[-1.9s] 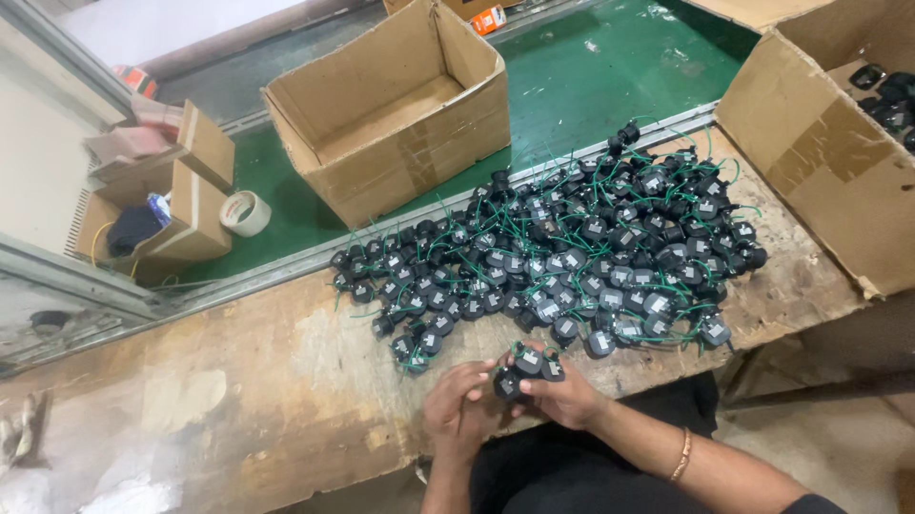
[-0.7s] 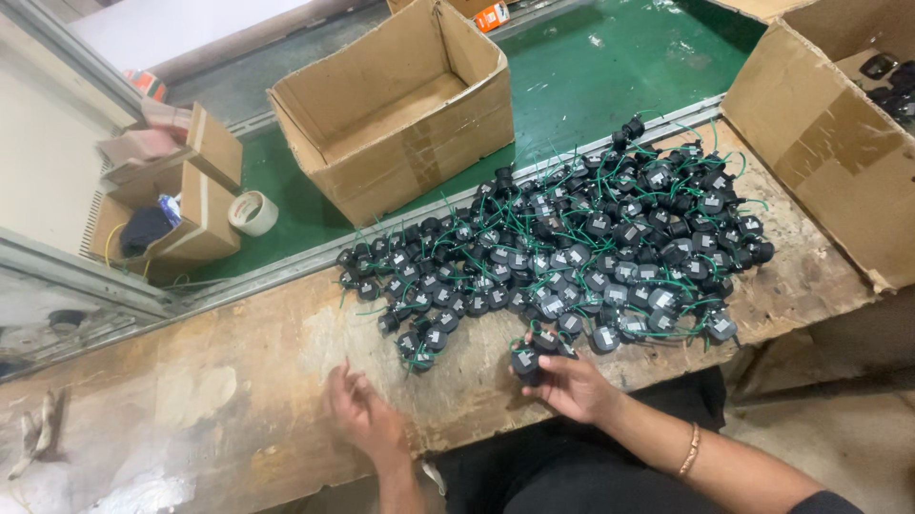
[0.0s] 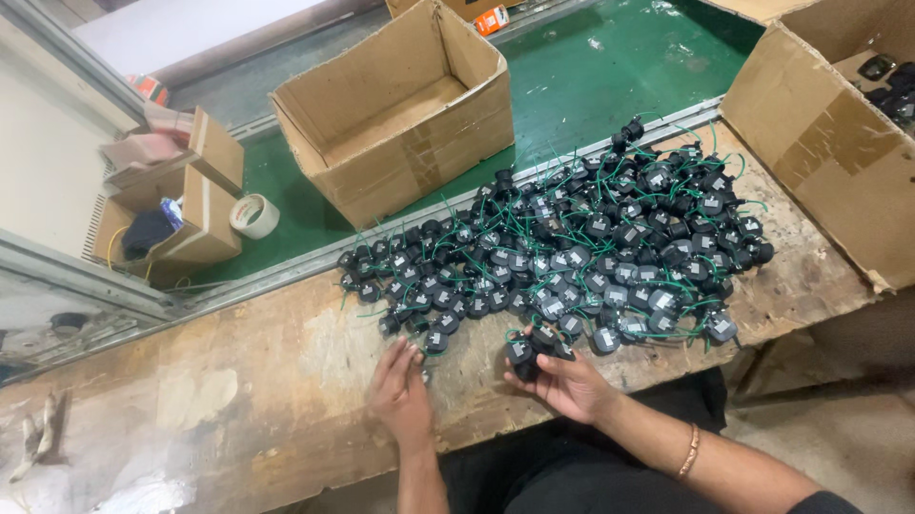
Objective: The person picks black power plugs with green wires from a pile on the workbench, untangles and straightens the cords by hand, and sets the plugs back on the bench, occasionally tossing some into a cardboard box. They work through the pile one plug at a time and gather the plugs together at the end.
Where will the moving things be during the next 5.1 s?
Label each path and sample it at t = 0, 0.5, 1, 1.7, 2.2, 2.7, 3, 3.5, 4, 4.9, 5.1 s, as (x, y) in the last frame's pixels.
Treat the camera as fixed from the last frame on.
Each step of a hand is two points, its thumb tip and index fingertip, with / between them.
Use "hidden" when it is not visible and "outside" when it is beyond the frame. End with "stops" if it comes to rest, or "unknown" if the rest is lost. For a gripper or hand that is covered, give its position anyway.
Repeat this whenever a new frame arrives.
bunch of black plugs with green wires: (536, 351) (536, 353) (531, 373) (533, 373) (528, 365) (523, 367) (522, 366) (524, 375) (518, 375) hidden hidden
black plug with green wire: (415, 357) (516, 382) (513, 408) (518, 405) (518, 395) (514, 395) (512, 393) hidden hidden hidden hidden
black plug with green wire: (424, 363) (424, 363) (424, 363) (424, 363) (424, 363) (432, 372) (392, 395) (511, 385) (507, 388) hidden hidden
black plug with green wire: (436, 340) (436, 340) (436, 340) (436, 340) (436, 340) (436, 340) (436, 340) (436, 340) (436, 340) (436, 340) (425, 368)
left hand: (412, 356)/(410, 344) (500, 363)/(493, 360) (509, 390)/(488, 387) (496, 396)/(479, 400) (419, 373)/(411, 343) (447, 377)/(409, 350) (404, 380)/(392, 368) (503, 363)/(501, 349) (501, 379)/(491, 379) (448, 366)/(430, 338) (458, 363)/(434, 347)
right hand: (539, 356)/(523, 328) (531, 374)/(519, 335) (520, 406)/(508, 360) (526, 402)/(518, 363) (530, 379)/(511, 338) (526, 379)/(507, 344) (526, 376)/(507, 340) (524, 387)/(503, 342) (505, 409)/(493, 349) unknown

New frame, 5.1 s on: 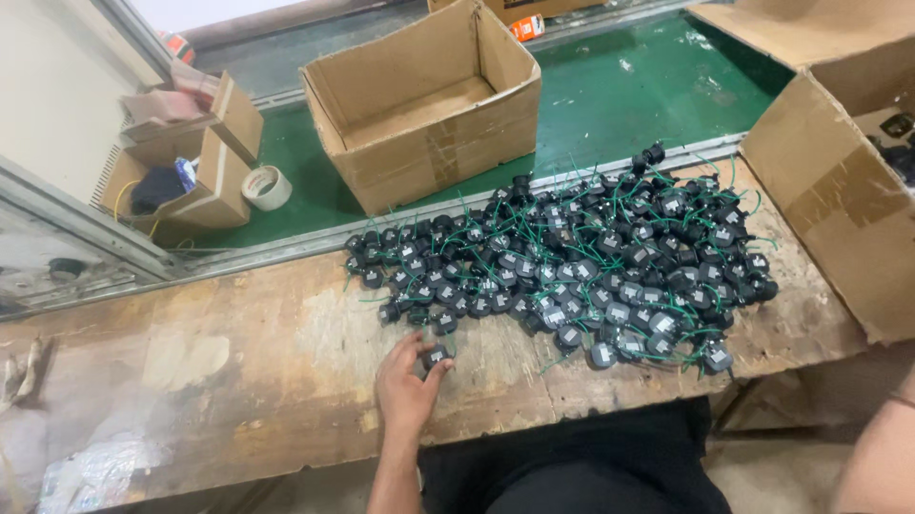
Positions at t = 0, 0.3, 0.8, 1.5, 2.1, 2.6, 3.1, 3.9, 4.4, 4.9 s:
black plug with green wire: (433, 357) (456, 368) (502, 391) (514, 389) (514, 380) hidden hidden hidden hidden hidden
black plug with green wire: (417, 316) (417, 316) (417, 316) (417, 316) (449, 376) (503, 402) (504, 399) hidden hidden hidden
black plug with green wire: (445, 323) (445, 323) (445, 323) (445, 323) (445, 323) (445, 323) (442, 325) (504, 399) (497, 400) (528, 399)
left hand: (449, 361)/(428, 342) (424, 360)/(419, 348) (490, 380)/(498, 367) (410, 355)/(390, 337) (441, 364)/(435, 353) (492, 408)/(483, 396) (438, 347)/(432, 319) (499, 375)/(495, 367) (489, 384)/(473, 373) (411, 318)/(393, 295)
right hand: (914, 168)/outside (656, 298)/(653, 277) (494, 418)/(477, 391) (492, 412)/(491, 389) (497, 407)/(491, 353) (491, 431)/(490, 406) (496, 421)/(479, 382) (496, 423)/(491, 385) (497, 420)/(493, 389) (494, 424)/(506, 403)

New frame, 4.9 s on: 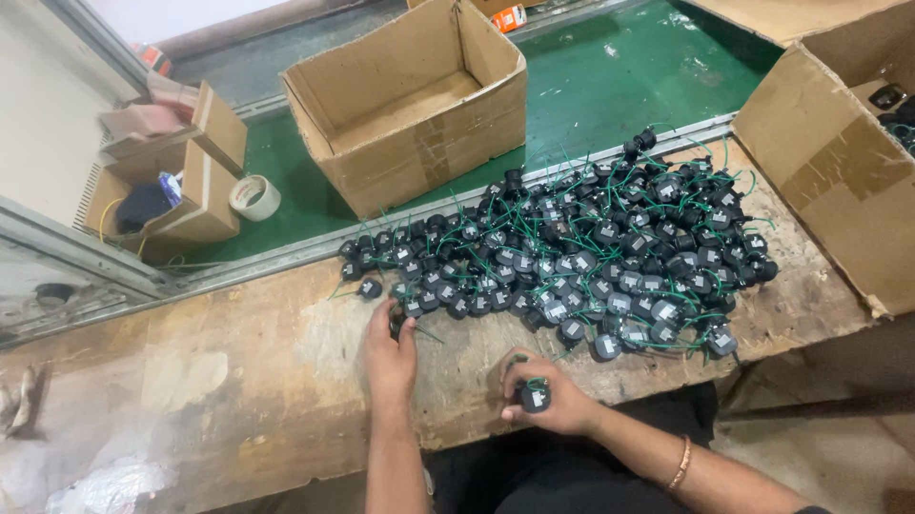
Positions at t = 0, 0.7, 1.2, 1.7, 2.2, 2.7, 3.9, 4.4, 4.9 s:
black plug with green wire: (535, 395) (538, 390) (534, 404) (540, 412) (538, 417) (546, 379) (549, 365) (556, 371) (558, 372)
black plug with green wire: (396, 324) (408, 387) (439, 397) (473, 409) (512, 421) (519, 377) (526, 351) (532, 357) (534, 358)
black plug with green wire: (412, 307) (412, 307) (412, 307) (412, 307) (412, 307) (406, 327) (466, 380) (513, 386) (513, 379)
left hand: (411, 321)/(391, 298) (417, 381)/(406, 366) (525, 400)/(524, 375) (526, 398)/(507, 375) (511, 404)/(485, 398) (417, 312)/(380, 293) (454, 380)/(436, 359) (481, 364)/(479, 347) (502, 389)/(496, 375)
right hand: (501, 422)/(513, 400) (504, 411)/(510, 388) (506, 417)/(494, 384) (507, 441)/(501, 403) (514, 452)/(510, 419) (520, 401)/(499, 374) (529, 380)/(508, 350) (522, 383)/(513, 355) (522, 383)/(514, 356)

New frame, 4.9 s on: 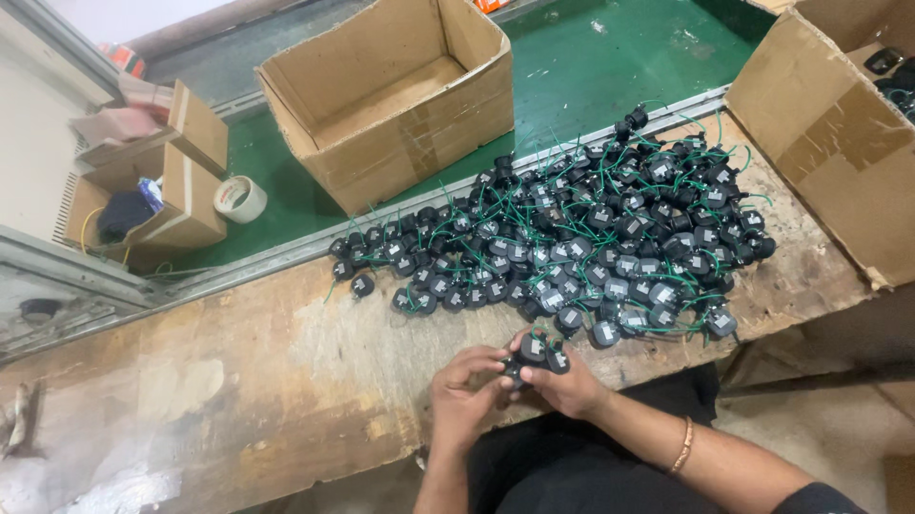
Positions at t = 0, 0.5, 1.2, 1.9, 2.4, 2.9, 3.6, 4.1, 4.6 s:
black plug with green wire: (558, 360) (544, 382) (544, 385) (551, 370) (563, 347) (547, 359) (548, 377) (545, 364) (538, 362)
black plug with green wire: (533, 347) (520, 372) (516, 376) (526, 360) (526, 351) (527, 343) (527, 364) (519, 351) (509, 343)
black plug with green wire: (512, 371) (500, 389) (500, 394) (504, 380) (527, 360) (497, 351) (495, 376) (495, 373) (486, 363)
black plug with green wire: (362, 286) (362, 286) (380, 314) hidden hidden hidden hidden hidden hidden
black plug with green wire: hidden hidden (434, 327) (434, 327) (438, 386) (480, 419) (507, 405) (508, 397) (499, 385)
black plug with green wire: hidden hidden hidden (431, 353) (431, 353) (431, 353) (431, 353) (433, 383) (421, 380)
left hand: (503, 380)/(496, 366) (381, 275)/(354, 268) (409, 295)/(391, 270) (408, 353)/(398, 344) (456, 376)/(437, 373) (467, 396)/(455, 386) (490, 389)/(478, 395) (446, 380)/(435, 361) (413, 369)/(406, 357)
right hand: (522, 372)/(513, 346) (507, 402)/(502, 377) (508, 404)/(501, 381) (519, 390)/(507, 363) (544, 348)/(521, 328) (527, 379)/(508, 338) (521, 406)/(506, 364) (520, 383)/(496, 344) (522, 375)/(493, 330)

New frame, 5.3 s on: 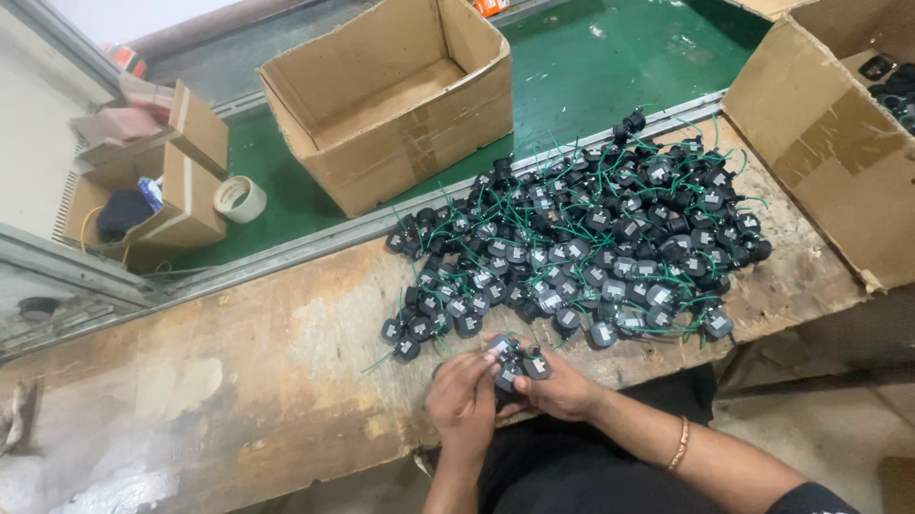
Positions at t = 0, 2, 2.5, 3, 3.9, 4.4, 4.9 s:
black plug with green wire: (406, 347) (406, 347) (406, 347) (406, 347) (403, 373) (505, 389) (499, 404)
left hand: (490, 364)/(490, 354) (385, 347)/(378, 335) (385, 351)/(376, 339) (387, 352)/(379, 339) (385, 379)/(368, 375) (500, 398)/(490, 389) (496, 409)/(481, 393)
right hand: (517, 380)/(491, 336) outside unknown

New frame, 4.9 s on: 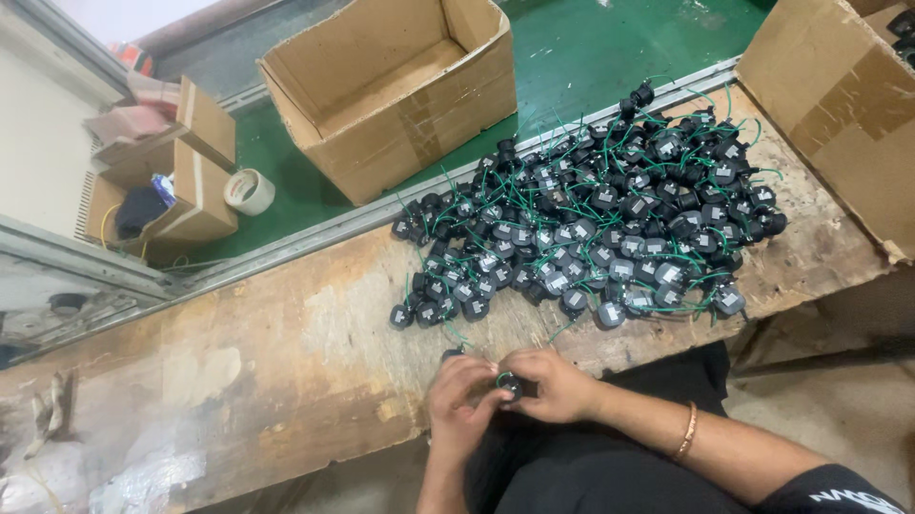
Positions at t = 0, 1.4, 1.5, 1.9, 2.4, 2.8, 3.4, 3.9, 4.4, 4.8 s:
black plug with green wire: (452, 356) (512, 368) (510, 373) (522, 360) hidden hidden hidden hidden hidden hidden
black plug with green wire: (400, 316) (400, 316) (400, 316) (400, 316) (383, 361) (511, 380) (506, 380) (534, 378) (541, 364) (540, 366)
black plug with green wire: hidden hidden hidden hidden (414, 327) (414, 327) (414, 327) (404, 351) (402, 357) (516, 367)
black plug with green wire: hidden (435, 318) (435, 318) (435, 318) (435, 318) (435, 318) (435, 318) (438, 339) stops
left hand: (507, 390)/(491, 375) (495, 370)/(489, 364) (494, 378)/(486, 371) (412, 352)/(404, 344) (397, 353)/(375, 336) (506, 367)/(496, 351) (489, 364)/(473, 364) (410, 345)/(401, 329) (394, 361)/(387, 353) (501, 360)/(510, 352)
right hand: (506, 407)/(503, 382) (513, 387)/(493, 329) (506, 394)/(492, 325) (508, 386)/(495, 330) (514, 371)/(503, 368) (507, 407)/(496, 369) (506, 392)/(501, 371) (504, 400)/(522, 381) (508, 390)/(509, 360) (511, 393)/(507, 352)

